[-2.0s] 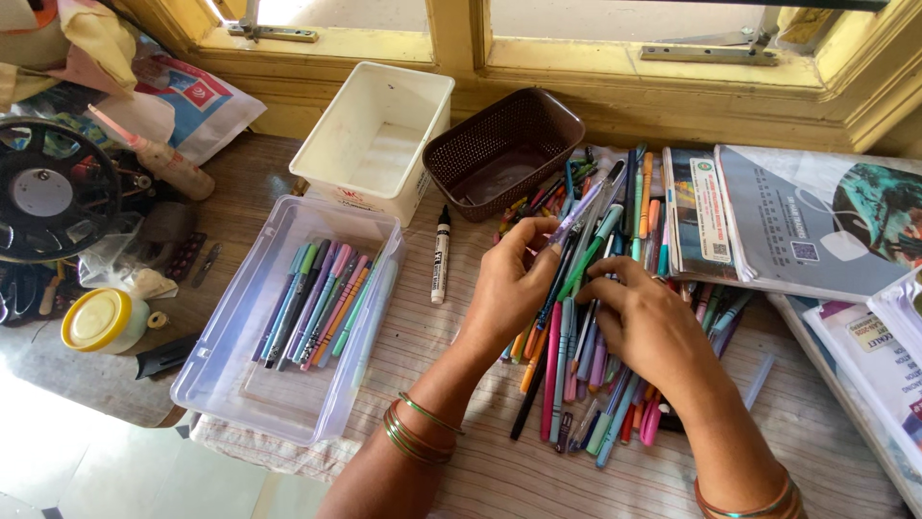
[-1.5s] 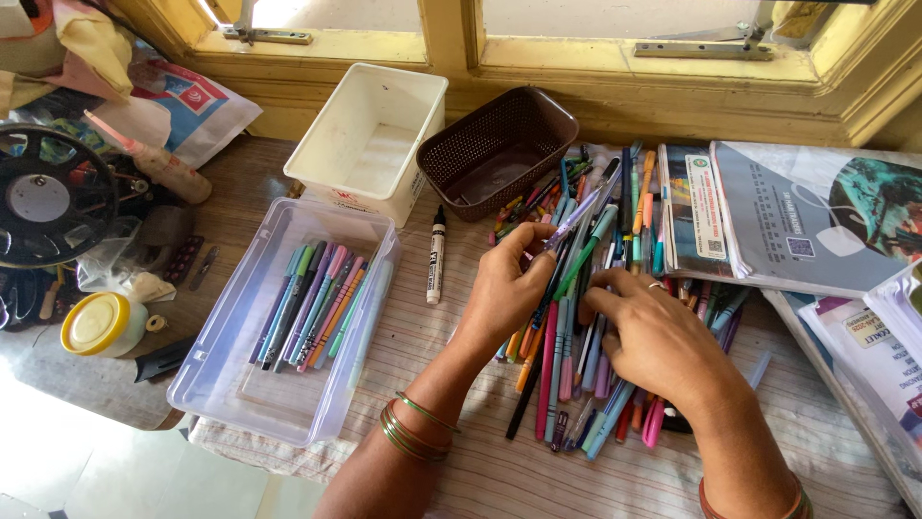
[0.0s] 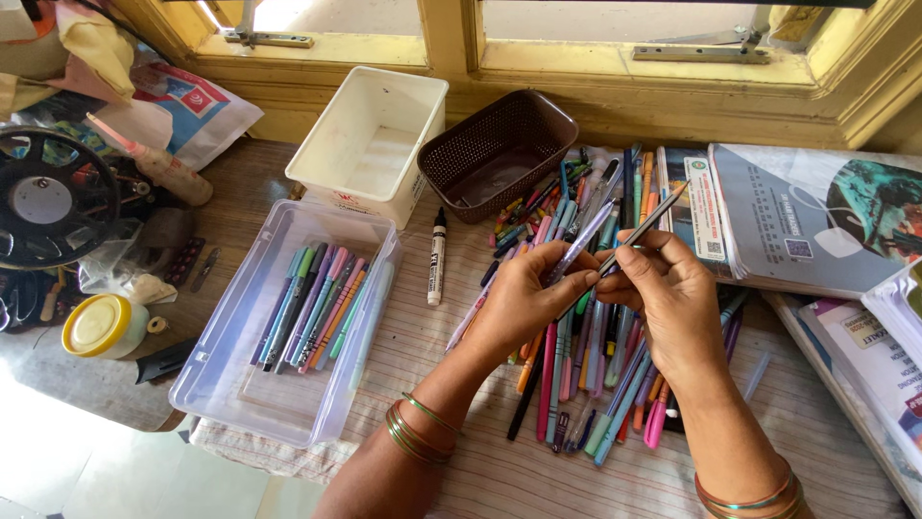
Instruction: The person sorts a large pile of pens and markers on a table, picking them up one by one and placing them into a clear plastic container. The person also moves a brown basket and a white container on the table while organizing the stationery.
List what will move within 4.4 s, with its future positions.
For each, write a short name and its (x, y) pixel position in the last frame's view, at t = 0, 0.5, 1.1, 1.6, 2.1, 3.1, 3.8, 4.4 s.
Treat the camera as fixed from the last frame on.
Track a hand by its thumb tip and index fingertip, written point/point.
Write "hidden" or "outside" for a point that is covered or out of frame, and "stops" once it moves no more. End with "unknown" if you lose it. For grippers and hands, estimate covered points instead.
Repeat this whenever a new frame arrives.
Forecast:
grey striped pencil: (643, 229) (653, 226) (382, 71) (367, 163) (373, 157) stops
lavender pen: (581, 239) (547, 205) (549, 187) (545, 193) (555, 188) (595, 143) (315, 281) (346, 307)
left hand: (594, 276)/(591, 266) (551, 235)/(566, 226) (556, 235)/(556, 210) (539, 229)/(544, 205) (553, 232)/(555, 215) (542, 217)/(550, 220) (546, 224)/(549, 217) (538, 221)/(543, 213)
right hand: (629, 250)/(622, 238) (646, 239)/(638, 234) (380, 84)/(401, 18) (372, 146)/(371, 137) (327, 103)/(297, 96) (612, 128)/(599, 136) (304, 252)/(298, 251) (327, 263)/(327, 261)

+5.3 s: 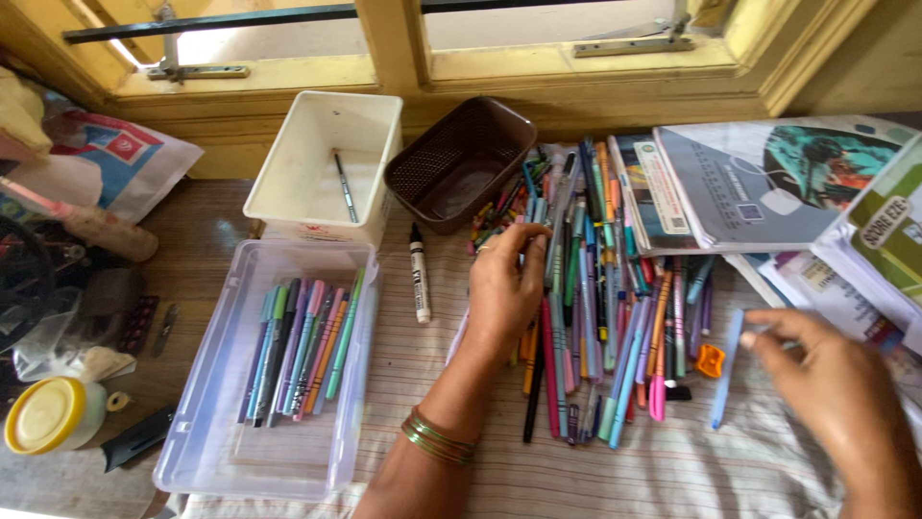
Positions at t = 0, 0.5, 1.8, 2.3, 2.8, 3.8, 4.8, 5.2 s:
translucent blue pen: (726, 369) (729, 369) (588, 219) (570, 211) (358, 235) hidden hidden hidden
light pink pen: hidden hidden hidden hidden (510, 277) (510, 277) (522, 250) (560, 248)
left hand: (542, 235)/(542, 227) (547, 243)/(548, 233) (573, 263)/(569, 236) (566, 252)/(555, 227) (355, 269)/(347, 259) (455, 313)/(448, 294) (511, 293)/(505, 239) (555, 297)/(550, 254)
right hand: (749, 347)/(756, 325) (724, 365)/(743, 301) (581, 252)/(581, 229) (576, 260)/(573, 245) (573, 261)/(567, 236) (574, 263)/(565, 246) (571, 265)/(564, 245) (569, 268)/(568, 233)

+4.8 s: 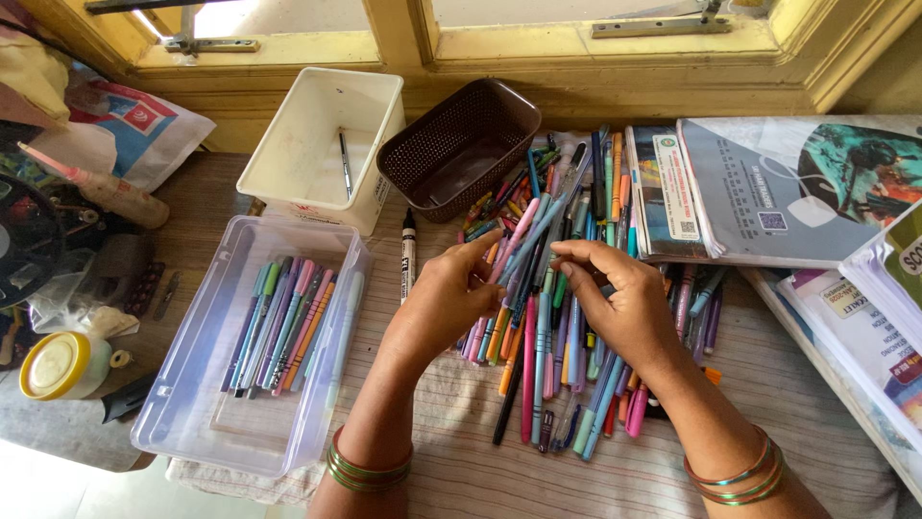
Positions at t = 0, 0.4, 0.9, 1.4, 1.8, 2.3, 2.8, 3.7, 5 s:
light pink pen: (511, 248) (549, 248) (563, 244) (561, 245) (559, 248) (549, 251) (359, 213) hidden (313, 322)
left hand: (498, 292)/(498, 234) (544, 300)/(545, 253) (556, 289)/(558, 249) (555, 288)/(555, 245) (553, 289)/(554, 246) (551, 284)/(552, 244) (330, 257)/(334, 237) (347, 301)/(344, 278) (599, 184)/(603, 156)
right hand: (563, 267)/(557, 245) (559, 271)/(561, 232) (560, 268)/(573, 222) (560, 273)/(577, 205) (557, 275)/(572, 210) (556, 278)/(552, 234) (550, 278)/(549, 238) (550, 278)/(546, 243) (628, 225)/(637, 175)

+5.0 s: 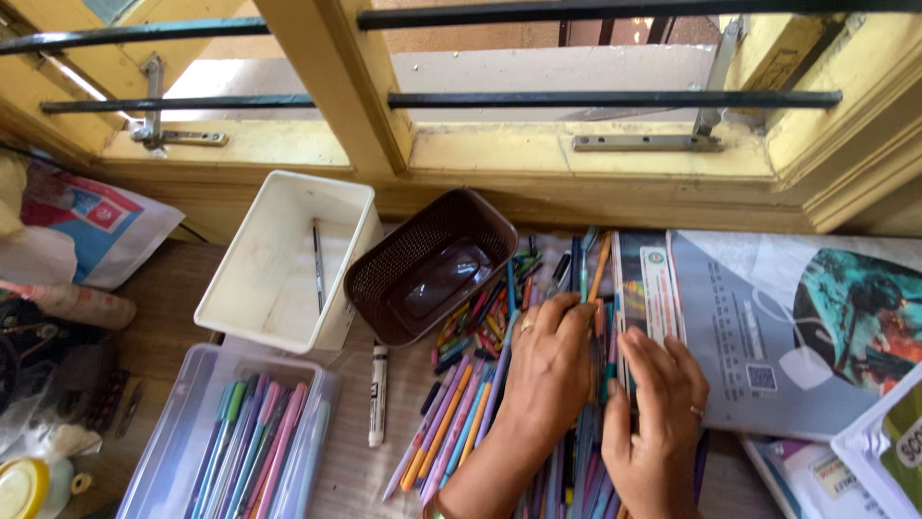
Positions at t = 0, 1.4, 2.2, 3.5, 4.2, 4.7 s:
black pen: hidden (593, 352) (583, 349) (232, 460) (266, 450) (266, 450)
left hand: (586, 331)/(591, 302) (602, 338)/(602, 337) (593, 339)/(584, 286) (222, 463)/(210, 394) (539, 411)/(534, 357) (704, 360)/(689, 303)
right hand: (617, 382)/(627, 340) (618, 394)/(630, 356) (590, 403)/(608, 361) (569, 412)/(576, 372) (593, 418)/(588, 382) (732, 386)/(762, 344)

